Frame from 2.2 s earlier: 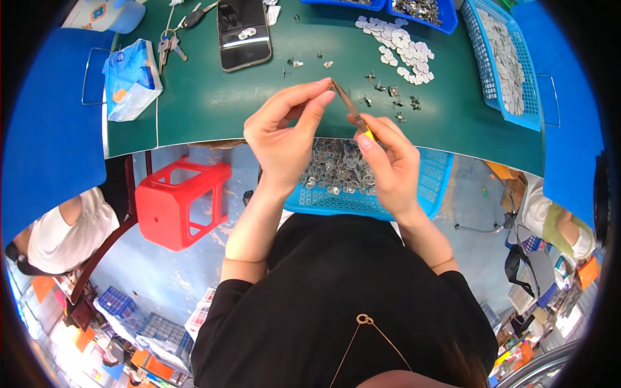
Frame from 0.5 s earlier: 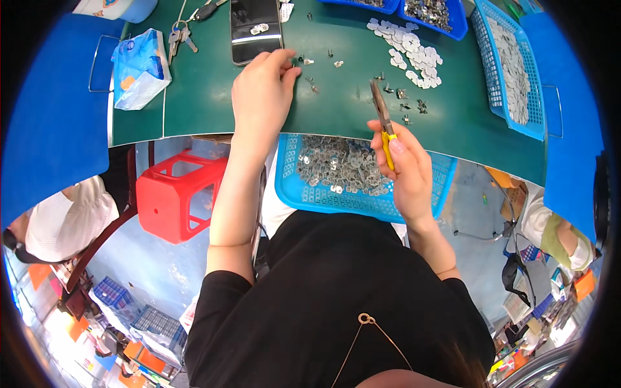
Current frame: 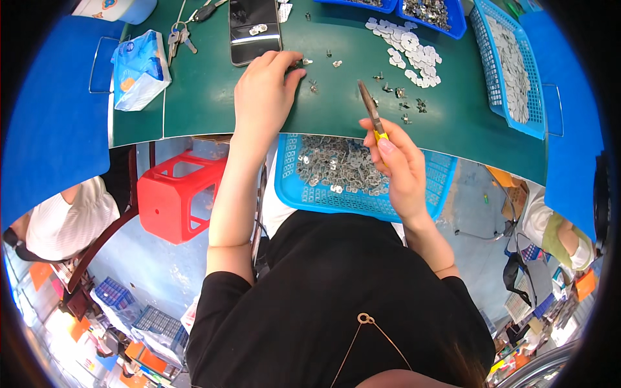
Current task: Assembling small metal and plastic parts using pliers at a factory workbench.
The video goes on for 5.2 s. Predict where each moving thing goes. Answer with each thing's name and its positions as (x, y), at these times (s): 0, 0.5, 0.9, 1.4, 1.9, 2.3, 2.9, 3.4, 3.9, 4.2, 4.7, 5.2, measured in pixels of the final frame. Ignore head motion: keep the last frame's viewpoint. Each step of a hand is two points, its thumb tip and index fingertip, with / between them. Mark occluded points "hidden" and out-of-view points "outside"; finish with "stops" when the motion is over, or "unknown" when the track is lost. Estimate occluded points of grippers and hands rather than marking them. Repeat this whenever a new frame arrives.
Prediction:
yellow-handled needle-nose pliers: (377, 126) (362, 123) (355, 125) (357, 126) (360, 128) (361, 129) (356, 141) (379, 127) (374, 120) (377, 125) stops
small metal clip: (296, 65) (307, 70) (324, 85) (330, 88) (336, 88) (334, 89) (336, 93) (304, 85) stops
small metal clip: (299, 59) (299, 59) (299, 59) (299, 59) (299, 59) (299, 59) (299, 59) (301, 59) (346, 72) (347, 80) (353, 84) (354, 81)
left hand: (300, 73)/(297, 59) (303, 75)/(307, 67) (323, 95)/(315, 80) (327, 97)/(319, 84) (327, 94)/(326, 85) (329, 96)/(327, 88) (325, 97)/(327, 94) (306, 68)/(300, 62) (338, 83)/(337, 67) (338, 93)/(338, 76) (343, 95)/(344, 81) (346, 88)/(342, 75)
right hand: (381, 142)/(365, 121) (366, 140)/(353, 119) (355, 142)/(348, 118) (358, 142)/(352, 119) (363, 143)/(351, 124) (365, 144)/(353, 124) (371, 139)/(335, 150) (391, 136)/(362, 128) (372, 140)/(366, 111) (375, 143)/(369, 113) (376, 142)/(368, 116) (379, 142)/(372, 117)

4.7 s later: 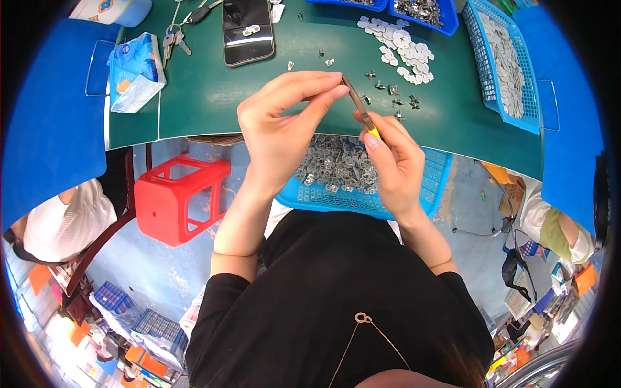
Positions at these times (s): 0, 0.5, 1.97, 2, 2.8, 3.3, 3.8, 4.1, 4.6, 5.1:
yellow-handled needle-nose pliers: (369, 122) (370, 122) (354, 111) (357, 111) (358, 116) (357, 119) (360, 121) (362, 125) (348, 124) (369, 123)
small metal clip: (290, 65) (290, 65) (290, 65) (290, 65) (321, 69) (327, 77) (333, 77) (337, 79) (318, 77) hidden
left hand: (334, 92)/(335, 78) (337, 85)/(333, 73) (289, 87)/(285, 78) (289, 86)/(285, 77) (315, 76)/(309, 68) (322, 85)/(315, 78) (324, 84)/(320, 77) (329, 86)/(325, 80) (310, 80)/(306, 77) (325, 66)/(323, 60)
right hand: (369, 139)/(361, 113) (371, 138)/(364, 114) (363, 119)/(343, 110) (365, 118)/(344, 109) (360, 132)/(353, 103) (361, 137)/(353, 109) (364, 137)/(353, 111) (366, 141)/(359, 115) (365, 125)/(328, 128) (380, 132)/(355, 117)

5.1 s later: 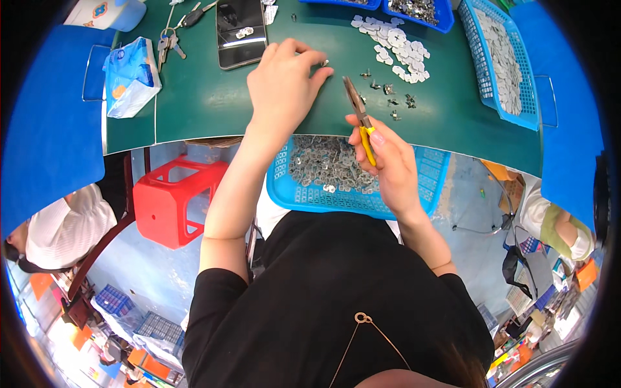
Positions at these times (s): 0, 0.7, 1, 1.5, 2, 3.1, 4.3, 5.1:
yellow-handled needle-nose pliers: (365, 123) (361, 113) (360, 115) (357, 133) (370, 118) (361, 117) (361, 118) (357, 137)
small metal clip: (325, 63) (337, 73) (337, 77) (333, 82) hidden hidden hidden hidden
small metal clip: hidden hidden hidden (296, 74) (296, 74) (315, 81) (329, 78) (327, 86)
left hand: (320, 67)/(317, 61) (330, 81)/(330, 70) (330, 84)/(330, 72) (330, 93)/(326, 84) (298, 63)/(292, 58) (300, 65)/(312, 71) (322, 86)/(320, 79) (319, 94)/(319, 90)
right hand: (375, 133)/(351, 118) (364, 127)/(357, 104) (363, 128)/(354, 107) (374, 134)/(338, 131) (385, 122)/(348, 119) (364, 133)/(351, 106) (362, 132)/(357, 114) (375, 132)/(340, 148)

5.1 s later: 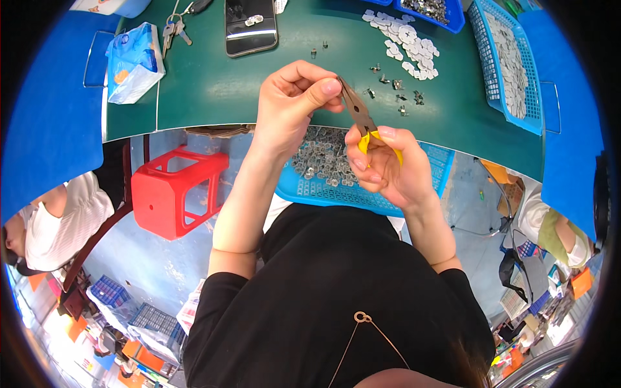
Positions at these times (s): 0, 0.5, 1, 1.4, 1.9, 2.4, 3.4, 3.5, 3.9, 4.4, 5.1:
yellow-handled needle-nose pliers: (368, 130) (413, 116) (461, 97) (458, 95) stops
small metal clip: (339, 78) (308, 61) hidden hidden hidden hidden hidden hidden hidden hidden hidden
flat white plastic piece: hidden hidden hidden hidden (278, 80) (289, 80) (334, 84) (335, 83) (338, 84) (344, 77) (356, 80)
small metal clip: hidden hidden hidden hidden hidden (313, 78) (330, 89) (329, 88) (331, 90) (339, 85) (353, 90)
small metal clip: (376, 68) (376, 68) (376, 68) (376, 68) (376, 68) (376, 68) (376, 68) (376, 68) (376, 70) (354, 77) (366, 74)
left hand: (331, 84)/(331, 80) (302, 64)/(300, 57) (384, 55)/(389, 49) (380, 34)/(383, 29) (270, 88)/(264, 73) (281, 92)/(278, 78) (325, 94)/(322, 80) (327, 93)/(323, 78) (329, 94)/(325, 80) (338, 96)/(332, 77) (355, 100)/(344, 82)
right hand: (385, 125)/(349, 140) (423, 127)/(402, 108) (454, 105)/(468, 92) (452, 102)/(463, 86) (410, 96)/(423, 78) (321, 87)/(323, 79) (367, 88)/(365, 72) (389, 65)/(393, 58) (377, 66)/(391, 72) (351, 78)/(356, 71) (374, 75)/(373, 68)

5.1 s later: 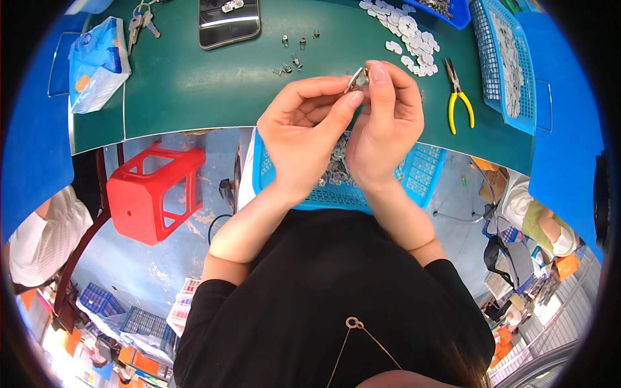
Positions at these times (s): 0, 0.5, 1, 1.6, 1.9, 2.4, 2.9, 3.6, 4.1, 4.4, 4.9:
yellow-handled needle-nose pliers: (457, 91) (457, 91) (457, 91) (459, 92) (471, 103) (442, 140) (430, 140) (430, 142) (420, 145) (415, 146) (431, 145)
flat white plastic piece: (355, 79) (352, 78) (355, 83) (358, 101) (355, 112) (357, 117) (360, 127) (361, 128) (361, 129) (359, 131) (350, 128)
small metal clip: (367, 72) (357, 76) (358, 88) hidden hidden hidden hidden hidden hidden hidden hidden
left hand: (353, 101)/(340, 80) (352, 98)/(340, 80) (344, 101)/(337, 78) (347, 122)/(342, 109) (341, 133)/(339, 119) (345, 136)/(344, 124) (343, 141)/(347, 132) (336, 137)/(345, 129) (334, 136)/(343, 129) (334, 136)/(340, 128) (335, 141)/(335, 124)
right hand: (377, 74)/(375, 66) (371, 74)/(368, 66) (356, 100)/(367, 88) (455, 105)/(472, 95) (471, 107)/(477, 101) (443, 146)/(451, 116) (444, 146)/(438, 121) (441, 149)/(442, 127) (438, 152)/(443, 130) (430, 160)/(438, 136) (436, 157)/(443, 133)

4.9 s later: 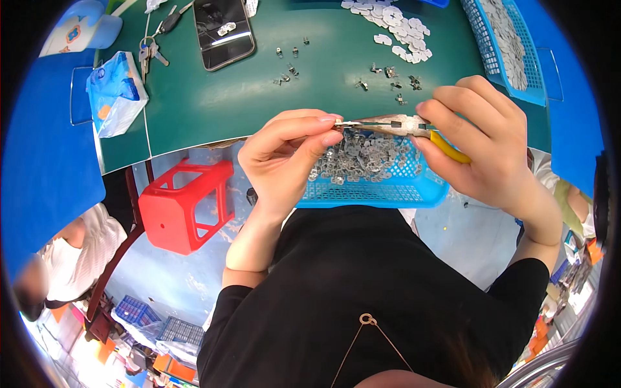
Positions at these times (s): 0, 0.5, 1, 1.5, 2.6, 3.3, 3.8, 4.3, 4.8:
yellow-handled needle-nose pliers: (423, 127) (416, 125) (403, 127) (411, 135) (466, 80) stops
flat white plastic piece: hidden hidden hidden hidden hidden (251, 86) (257, 89) (289, 73) (324, 75)
small metal clip: hidden hidden hidden hidden hidden hidden (274, 82) (312, 66) (330, 74)
left hand: (333, 137)/(327, 121) (332, 138)/(327, 121) (328, 135)/(327, 119) (343, 140)/(341, 127) (346, 14)/(345, 3) (249, 83)/(240, 60) (253, 98)/(248, 85) (282, 84)/(278, 68) (322, 92)/(313, 70)
right hand: (433, 139)/(429, 112) (431, 135)/(422, 107) (421, 134)/(419, 107) (427, 148)/(424, 120) (415, 86)/(416, 69) (314, 91)/(310, 82) (284, 80)/(275, 73) (314, 58)/(298, 52) (336, 80)/(335, 64)

